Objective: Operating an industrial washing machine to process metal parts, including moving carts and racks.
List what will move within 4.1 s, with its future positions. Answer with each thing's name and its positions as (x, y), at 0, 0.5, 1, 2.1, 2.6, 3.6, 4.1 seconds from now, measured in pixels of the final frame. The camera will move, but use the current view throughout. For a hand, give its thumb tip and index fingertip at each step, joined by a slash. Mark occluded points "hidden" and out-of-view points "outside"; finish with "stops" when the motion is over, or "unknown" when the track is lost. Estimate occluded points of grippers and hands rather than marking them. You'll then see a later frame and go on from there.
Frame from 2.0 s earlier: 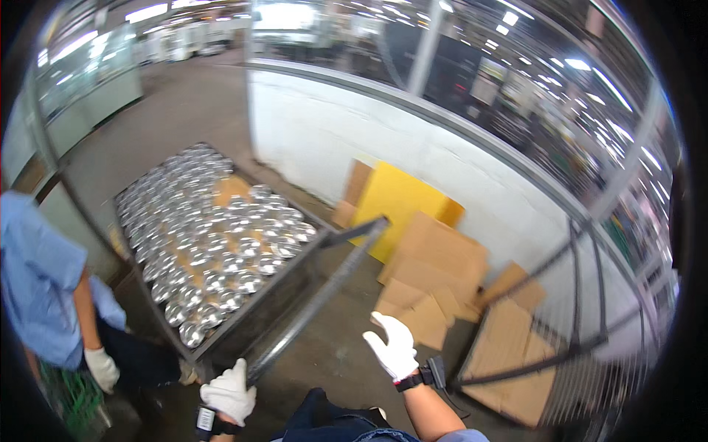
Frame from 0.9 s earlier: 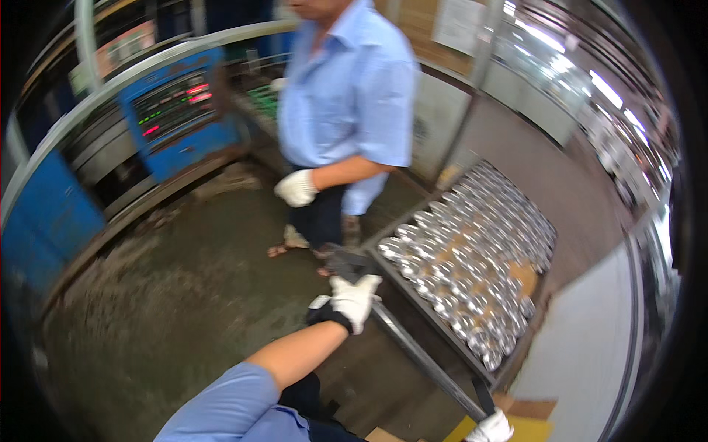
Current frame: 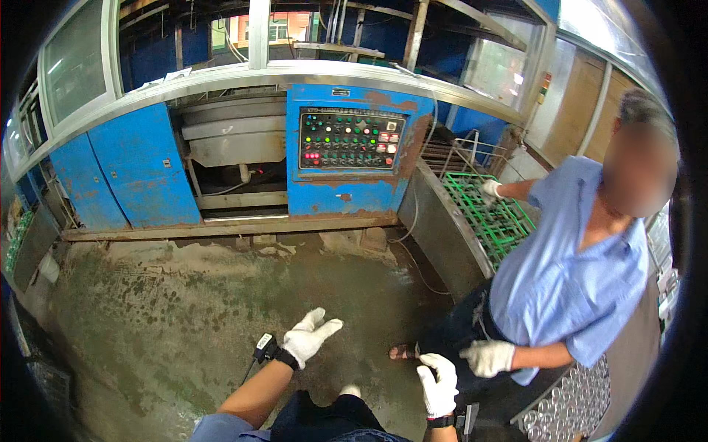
left hand: (336, 325)/(319, 311) (280, 222)/(274, 223) (327, 147)/(327, 148) (324, 194)/(322, 190) (266, 230)/(270, 232) (167, 225)/(168, 228) (144, 220)/(149, 219)
right hand: (420, 371)/(426, 361) (374, 195)/(374, 191) (366, 148)/(365, 151) (365, 155)/(371, 157) (349, 165)/(356, 168) (217, 81)/(229, 68) (181, 76)/(187, 69)

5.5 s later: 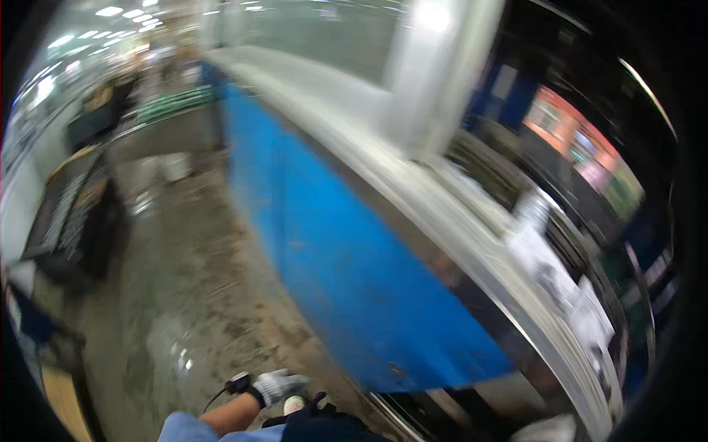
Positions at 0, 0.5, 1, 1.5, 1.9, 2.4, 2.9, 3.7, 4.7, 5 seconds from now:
left hand: (295, 389)/(302, 378) (251, 405)/(252, 406) outside outside unknown
right hand: (550, 386)/(571, 358) (335, 368)/(337, 347) (295, 400)/(287, 382) (167, 441)/(155, 427) outside unknown

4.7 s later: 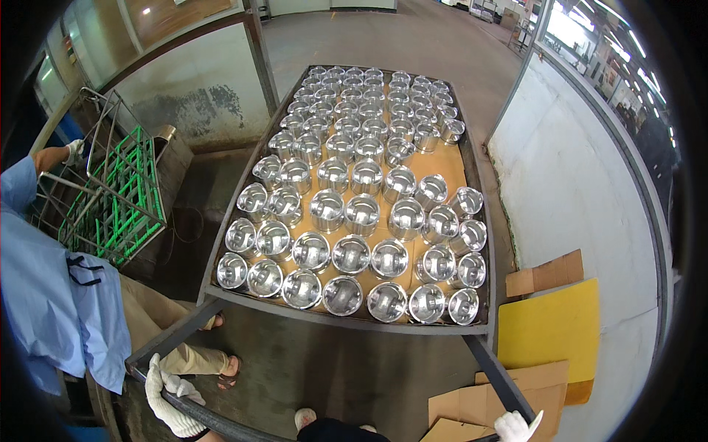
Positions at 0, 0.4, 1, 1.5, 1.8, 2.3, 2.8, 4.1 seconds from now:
dark metal cart loaded with shiny pistons: (356, 188) (345, 185) (350, 193) (349, 189) (353, 194) (371, 189) (369, 194) (357, 200)
left hand: (150, 371)/(154, 356) (149, 366)/(153, 349) (145, 360)/(152, 350) (152, 367)/(155, 355) (166, 356)/(167, 354) (160, 341)/(164, 340) (251, 394)/(237, 392) (246, 395)/(238, 394)
right hand: (501, 436)/(506, 422) (500, 434)/(516, 416) outside/(512, 420) (491, 429)/(493, 429) (494, 410)/(480, 420) (477, 404)/(476, 414) (462, 401)/(467, 408) (494, 388)/(492, 393)

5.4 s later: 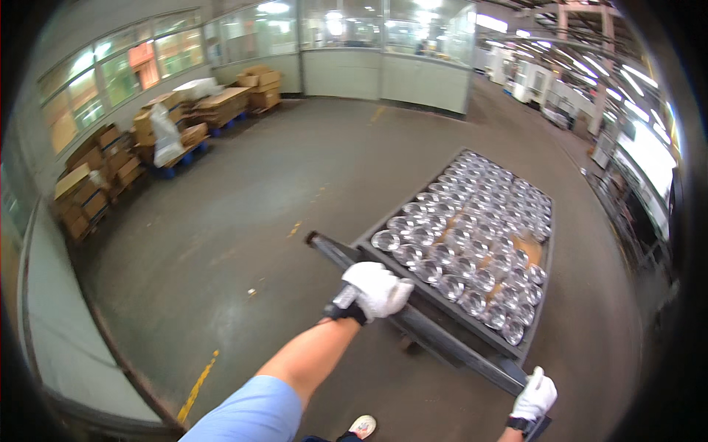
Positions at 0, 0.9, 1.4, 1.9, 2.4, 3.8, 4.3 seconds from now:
dark metal cart loaded with shiny pistons: (470, 243) (480, 245) (469, 239) (483, 237) (463, 230) (484, 239) (500, 248)
left hand: (406, 285)/(391, 292) (393, 275)/(381, 279) (397, 271)/(380, 278) (395, 275)/(376, 282) (398, 277)/(379, 288) (415, 286)/(393, 297) (426, 287)/(405, 296)
right hand: (542, 370)/(532, 385) (531, 371)/(525, 383) (536, 369)/(526, 383) (529, 369)/(524, 382) (528, 372)/(521, 384) (529, 359)/(528, 372) (536, 353)/(535, 366)

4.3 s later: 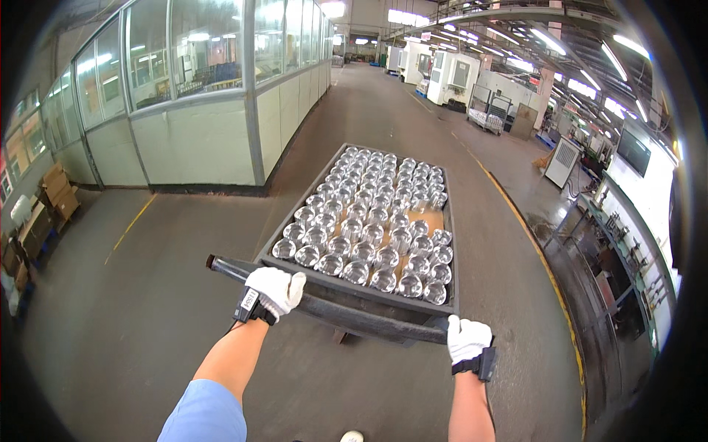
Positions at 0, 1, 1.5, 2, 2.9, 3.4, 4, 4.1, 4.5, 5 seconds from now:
dark metal cart loaded with shiny pistons: (371, 223) (372, 214) (386, 214) (386, 218) (403, 223) (401, 227) (385, 229) (379, 230) (379, 227) (359, 222)
left hand: (300, 276)/(286, 290) (353, 288)/(340, 302) (365, 288)/(354, 303) (406, 295)/(393, 310) (437, 295)/(425, 308) (448, 315)/(441, 295) (437, 332)/(445, 311) (441, 331)/(446, 316) (364, 392)/(357, 385) outside
right hand: (455, 319)/(462, 333) (477, 304)/(477, 305) (476, 296)/(477, 294) (457, 292)/(460, 294) (444, 289)/(444, 289) (440, 294)/(443, 290) (454, 278)/(453, 276) (453, 277)/(456, 270) (444, 280)/(451, 267) (444, 267)/(445, 265)

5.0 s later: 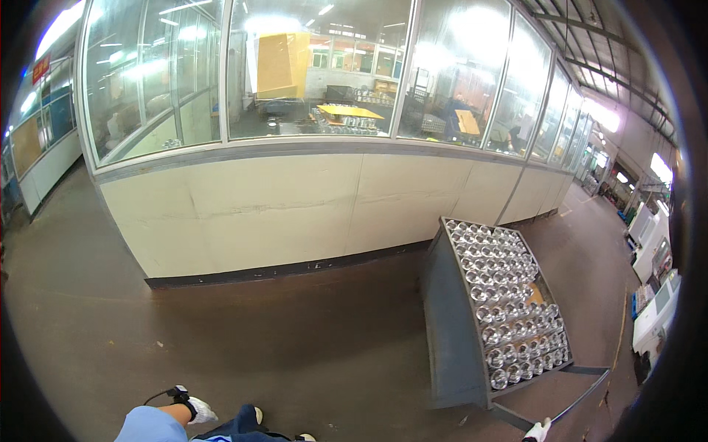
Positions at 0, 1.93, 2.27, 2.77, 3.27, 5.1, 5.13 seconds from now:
right hand: (534, 430)/(537, 430) (73, 314)/(76, 316) (53, 299)/(58, 305) (45, 278)/(49, 282) (36, 263)/(38, 266) (23, 245)/(25, 246) (23, 244)/(25, 246)

